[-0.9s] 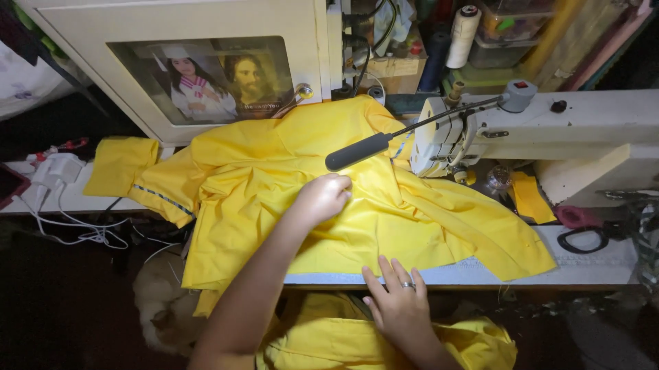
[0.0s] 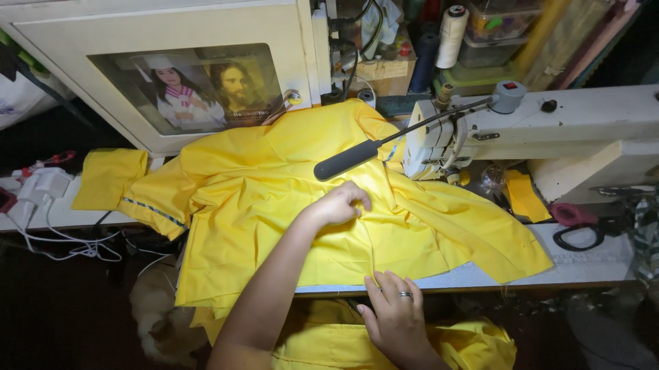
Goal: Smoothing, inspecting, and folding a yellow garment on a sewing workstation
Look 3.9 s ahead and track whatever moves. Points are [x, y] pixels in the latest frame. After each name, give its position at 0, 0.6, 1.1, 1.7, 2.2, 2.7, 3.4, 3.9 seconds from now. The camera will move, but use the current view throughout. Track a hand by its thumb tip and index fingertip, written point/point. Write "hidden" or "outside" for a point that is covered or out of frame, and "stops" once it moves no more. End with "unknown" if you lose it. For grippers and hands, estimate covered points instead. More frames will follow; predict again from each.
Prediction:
left hand: [357, 211]/[369, 209] [364, 229]/[363, 234] [367, 220]/[363, 217] [365, 266]/[362, 258] [364, 274]/[360, 251] [363, 278]/[362, 254] [360, 277]/[357, 263] [362, 281]/[356, 244]
right hand: [360, 305]/[367, 280] [367, 275]/[373, 261] [373, 265]/[375, 251] [374, 276]/[374, 266] [372, 263]/[361, 248] [357, 201]/[356, 196] [348, 148]/[357, 144] [290, 172]/[290, 166]

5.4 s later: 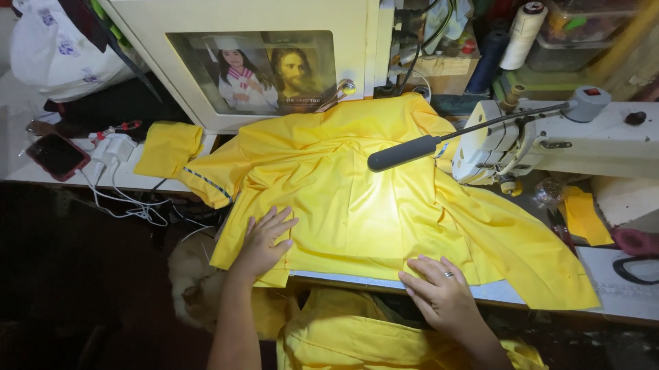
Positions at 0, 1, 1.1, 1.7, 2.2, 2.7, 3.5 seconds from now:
left hand: [290, 242]/[300, 220] [395, 267]/[393, 250] [395, 268]/[395, 248] [396, 271]/[397, 244] [395, 272]/[396, 245] [395, 271]/[396, 245] [366, 240]/[373, 226]
right hand: [410, 289]/[401, 278] [409, 293]/[403, 273] [409, 293]/[403, 272] [409, 294]/[404, 274] [433, 284]/[425, 266] [428, 278]/[424, 257] [403, 289]/[395, 269]

